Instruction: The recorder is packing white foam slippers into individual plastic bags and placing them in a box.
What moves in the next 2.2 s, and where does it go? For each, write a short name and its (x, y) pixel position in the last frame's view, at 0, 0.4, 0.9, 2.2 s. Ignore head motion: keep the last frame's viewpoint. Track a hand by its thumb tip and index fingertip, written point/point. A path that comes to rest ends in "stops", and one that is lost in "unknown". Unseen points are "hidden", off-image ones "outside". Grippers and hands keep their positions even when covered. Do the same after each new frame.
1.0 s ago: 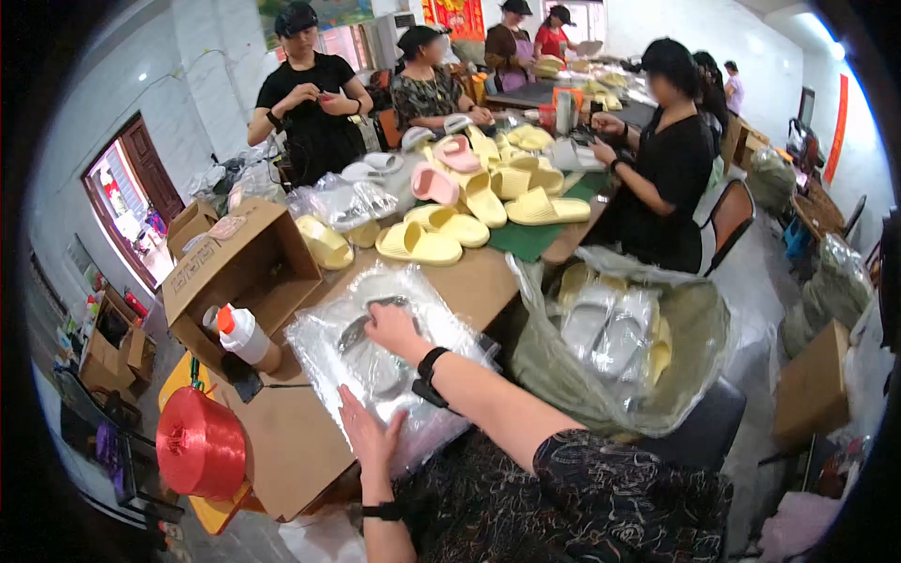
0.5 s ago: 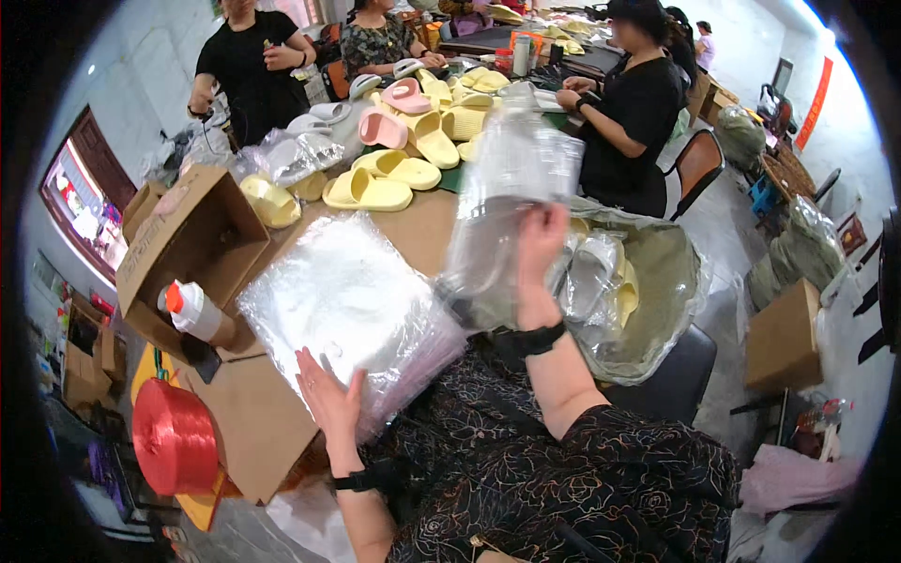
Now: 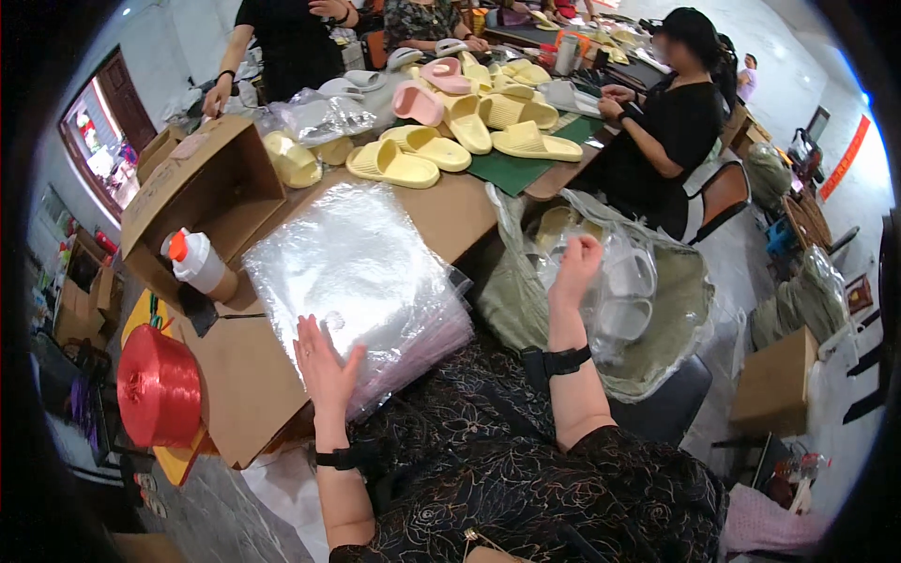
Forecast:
yellow foam slipper: (393, 166) (393, 166) (393, 166) (392, 140)
yellow foam slipper: (428, 146) (428, 146) (428, 146) (415, 105)
right hand: (571, 236)/(576, 238) (426, 199)/(433, 186) (417, 199)/(428, 179) (408, 136)/(416, 120)

